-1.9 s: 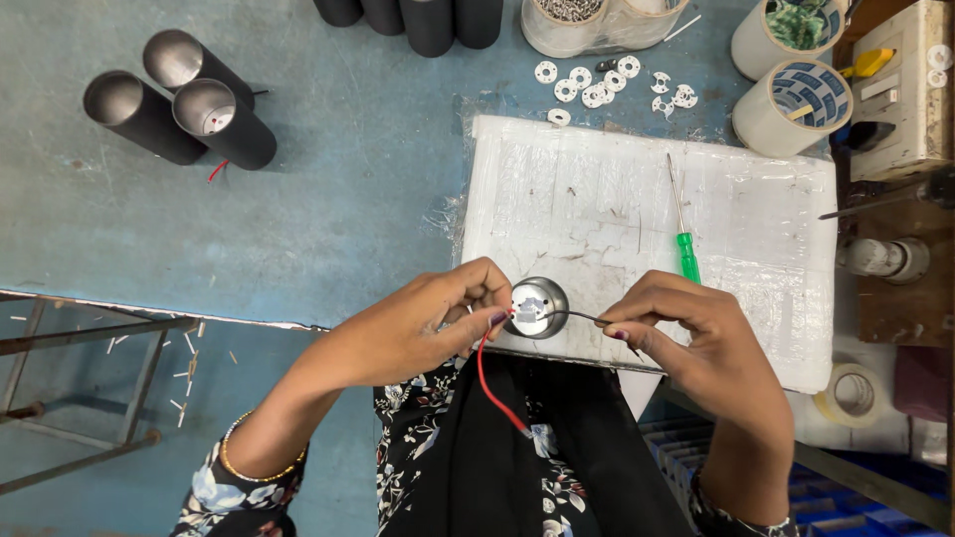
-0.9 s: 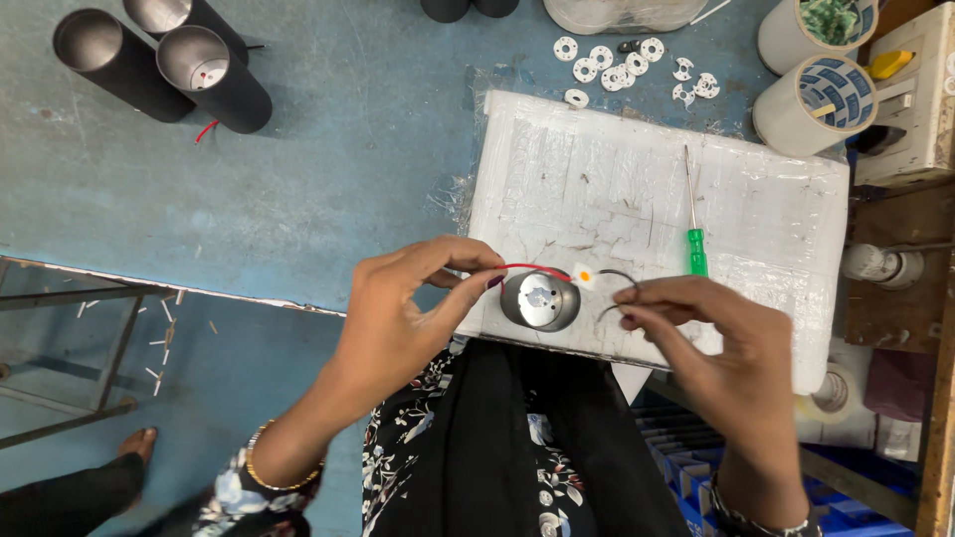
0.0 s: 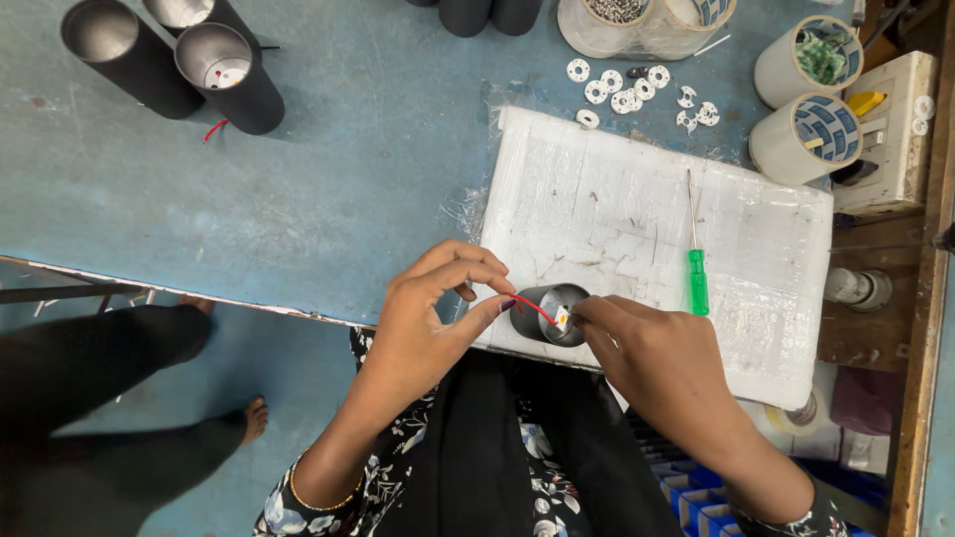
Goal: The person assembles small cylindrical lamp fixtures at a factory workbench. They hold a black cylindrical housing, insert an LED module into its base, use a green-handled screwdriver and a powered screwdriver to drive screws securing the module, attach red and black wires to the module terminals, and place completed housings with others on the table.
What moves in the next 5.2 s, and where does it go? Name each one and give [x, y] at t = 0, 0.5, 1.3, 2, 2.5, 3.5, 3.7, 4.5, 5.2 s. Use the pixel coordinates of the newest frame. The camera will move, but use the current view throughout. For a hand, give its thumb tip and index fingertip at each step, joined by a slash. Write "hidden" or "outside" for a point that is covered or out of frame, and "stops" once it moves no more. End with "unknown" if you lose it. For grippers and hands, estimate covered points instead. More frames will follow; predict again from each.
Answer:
LED module with red and black wires: [563, 318] [557, 323] [557, 326] [553, 322] [542, 323] [569, 329] [586, 342] [591, 340] [571, 335]
left hand: [507, 304]/[508, 287] [498, 312]/[500, 296] [503, 317]/[503, 304] [496, 314]/[497, 298] [487, 322]/[488, 306] [511, 328]/[509, 314] [533, 336]/[532, 322] [565, 384]/[561, 256] [559, 382]/[552, 268]
right hand: [587, 330]/[582, 319] [590, 333]/[584, 321] [587, 338]/[584, 328] [572, 338]/[568, 322] [562, 327]/[561, 326] [586, 345]/[568, 317] [599, 375]/[574, 318] [583, 350]/[593, 335] [571, 346]/[578, 334]

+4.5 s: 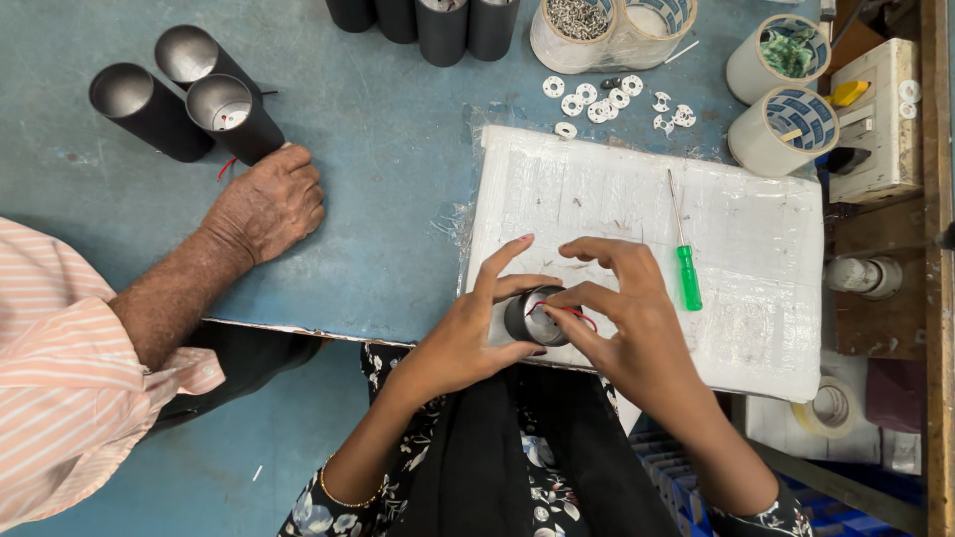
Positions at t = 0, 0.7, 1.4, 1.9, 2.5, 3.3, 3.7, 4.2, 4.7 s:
LED module with red and black wires: [558, 309] [541, 306] [548, 311] [550, 310] [570, 305] [576, 306] [574, 296] [568, 305] [564, 314]
black cylindrical lamp housing: [539, 316] [534, 317] [534, 317] [559, 318] stops
left hand: [543, 356]/[528, 235] [538, 355]/[521, 247] [542, 351]/[541, 293] [534, 322]/[533, 310] [547, 315]/[556, 301] [552, 322]/[558, 304] [557, 310]/[558, 293] [547, 309]/[545, 305] [552, 325]/[545, 314]
right hand: [553, 319]/[560, 304] [541, 317]/[546, 304] [541, 323]/[533, 296] [570, 320]/[559, 298] [582, 305]/[581, 295] [592, 316]/[592, 305] [589, 307]/[592, 297] [583, 310]/[585, 304] [590, 317]/[580, 306]

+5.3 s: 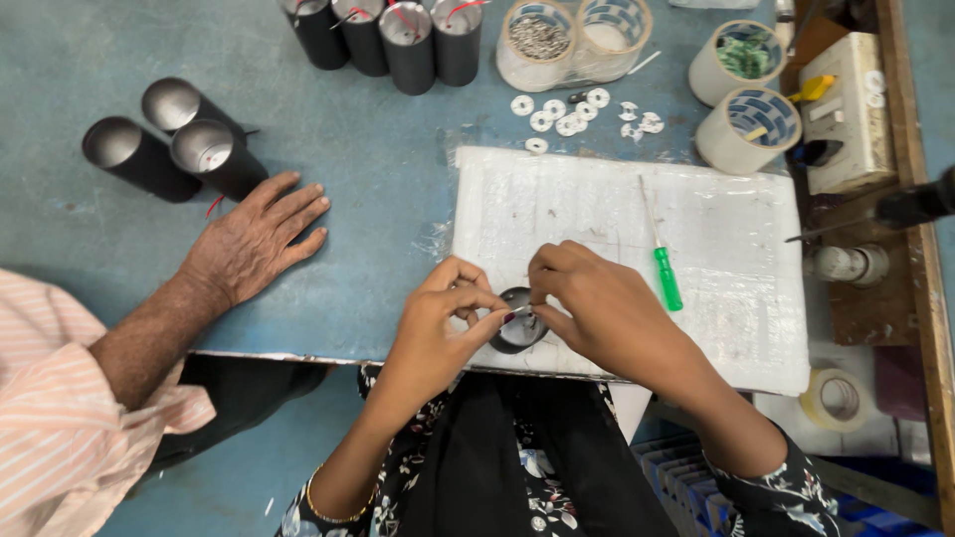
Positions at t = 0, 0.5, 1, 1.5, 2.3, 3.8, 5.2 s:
flat wooden paste applicator stick: [754, 134] [754, 134] [754, 134] [761, 129] [771, 124] [775, 119] [789, 113]
right hand: [536, 314]/[541, 306] [662, 188]/[660, 176] [783, 119]/[783, 109] [768, 133]/[764, 125] [798, 122]/[796, 112] [782, 116]/[780, 114] [788, 112]/[792, 107]

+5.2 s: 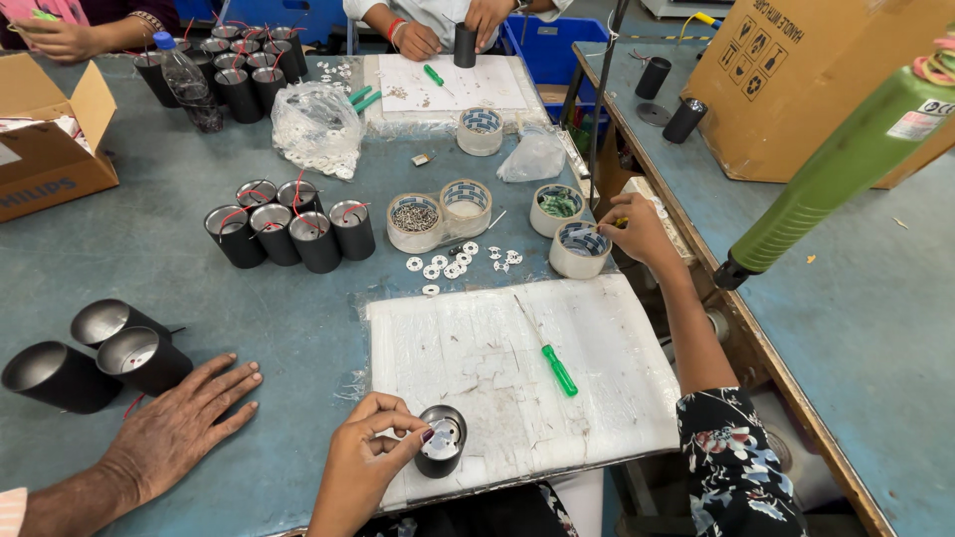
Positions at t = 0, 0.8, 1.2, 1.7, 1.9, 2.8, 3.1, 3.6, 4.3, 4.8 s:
LED module with red and black wires: [437, 430] [435, 429] [439, 424] [453, 409] [457, 400] stops
flat wooden paste applicator stick: [598, 231] [593, 232] [601, 233] [549, 314] [510, 355] [480, 392] [473, 396] [474, 405] [475, 411] [484, 396]
left hand: [424, 436]/[427, 432] [421, 434]/[424, 426] [425, 431]/[427, 423] [440, 421]/[441, 414] [444, 411]/[447, 407] [442, 400]/[449, 411] stops
right hand: [601, 231]/[602, 227] [601, 230]/[602, 224] [617, 235]/[614, 232] [572, 310]/[562, 310] [537, 353]/[525, 351] [505, 412]/[503, 397] [494, 413]/[493, 403] [499, 438]/[488, 416] [519, 454]/[493, 420] [509, 418]/[505, 404]

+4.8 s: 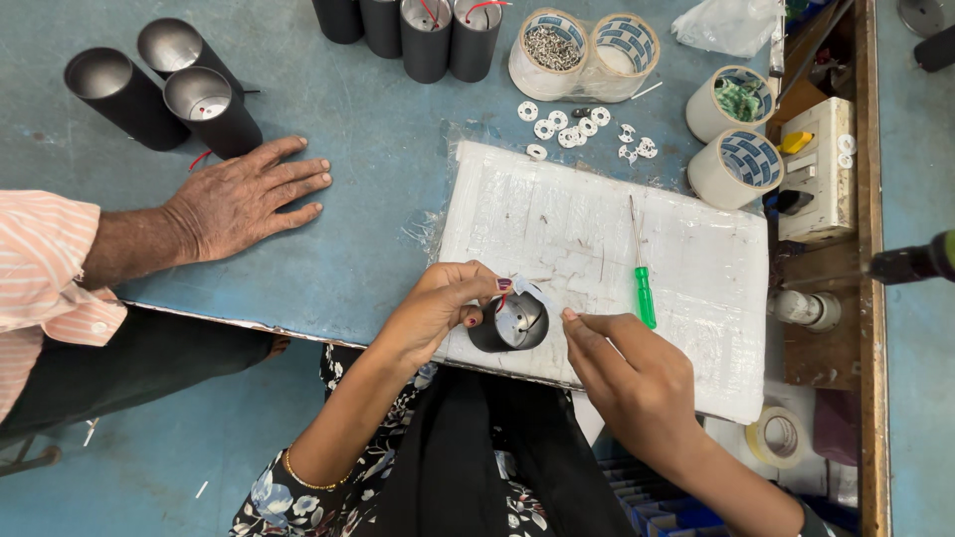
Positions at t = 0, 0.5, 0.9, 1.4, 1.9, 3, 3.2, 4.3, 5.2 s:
LED module with red and black wires: [518, 285] [515, 287] [515, 287] [514, 287] [516, 287] [516, 287] [517, 285] [512, 293] [479, 325]
flat wooden paste applicator stick: [549, 301] [538, 305] [538, 302] [536, 309] [537, 306] [533, 307] [530, 308] [609, 289] [733, 169]
left hand: [498, 284]/[493, 299] [493, 285]/[491, 301] [493, 285]/[491, 302] [492, 287]/[491, 302] [492, 286]/[493, 301] [495, 288]/[492, 304] [496, 286]/[492, 303] [491, 295]/[494, 304] [461, 324]/[464, 319]
right hand: [567, 335]/[570, 321] [560, 343]/[559, 321] [557, 337]/[558, 318] [557, 347]/[558, 327] [559, 342]/[560, 325] [554, 348]/[555, 326] [552, 364]/[542, 321] [622, 299]/[624, 288] [742, 175]/[733, 170]

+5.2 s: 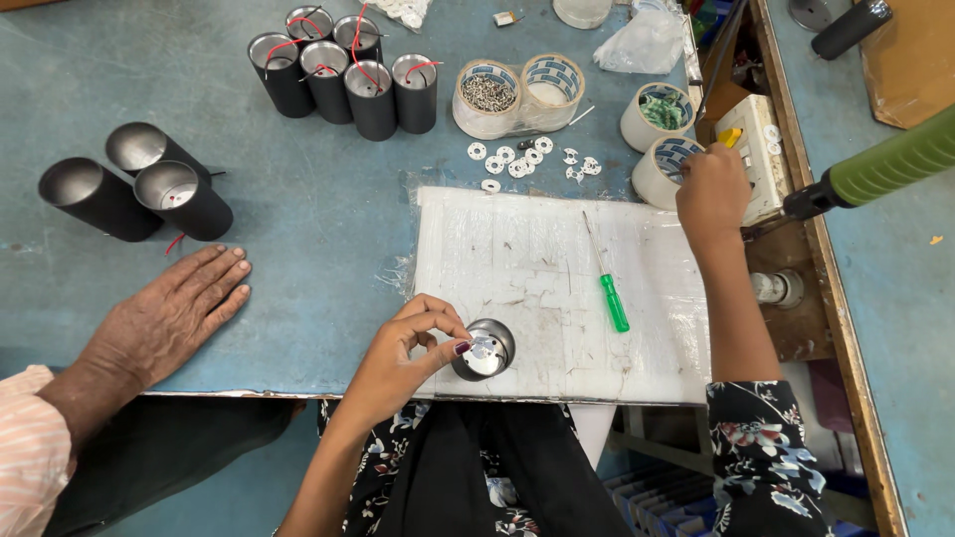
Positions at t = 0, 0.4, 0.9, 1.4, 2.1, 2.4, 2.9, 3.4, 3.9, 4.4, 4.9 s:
LED module with red and black wires: [479, 346] [476, 346] [481, 340] [472, 337] [475, 333] [481, 320] [507, 304] stops
left hand: [462, 348]/[464, 343] [461, 348]/[463, 343] [465, 343]/[468, 338] [457, 339]/[460, 333] [463, 335]/[463, 335] [470, 323]/[468, 323] [499, 306]/[496, 309] stops
right hand: [693, 171]/[685, 168] [700, 162]/[689, 154] [683, 220]/[662, 208] [706, 289]/[753, 265] [652, 98]/[670, 91] [664, 96]/[670, 97] [673, 99]/[679, 97] [665, 105]/[681, 104] [668, 101]/[685, 97] [673, 99]/[680, 96] [660, 97]/[674, 101]

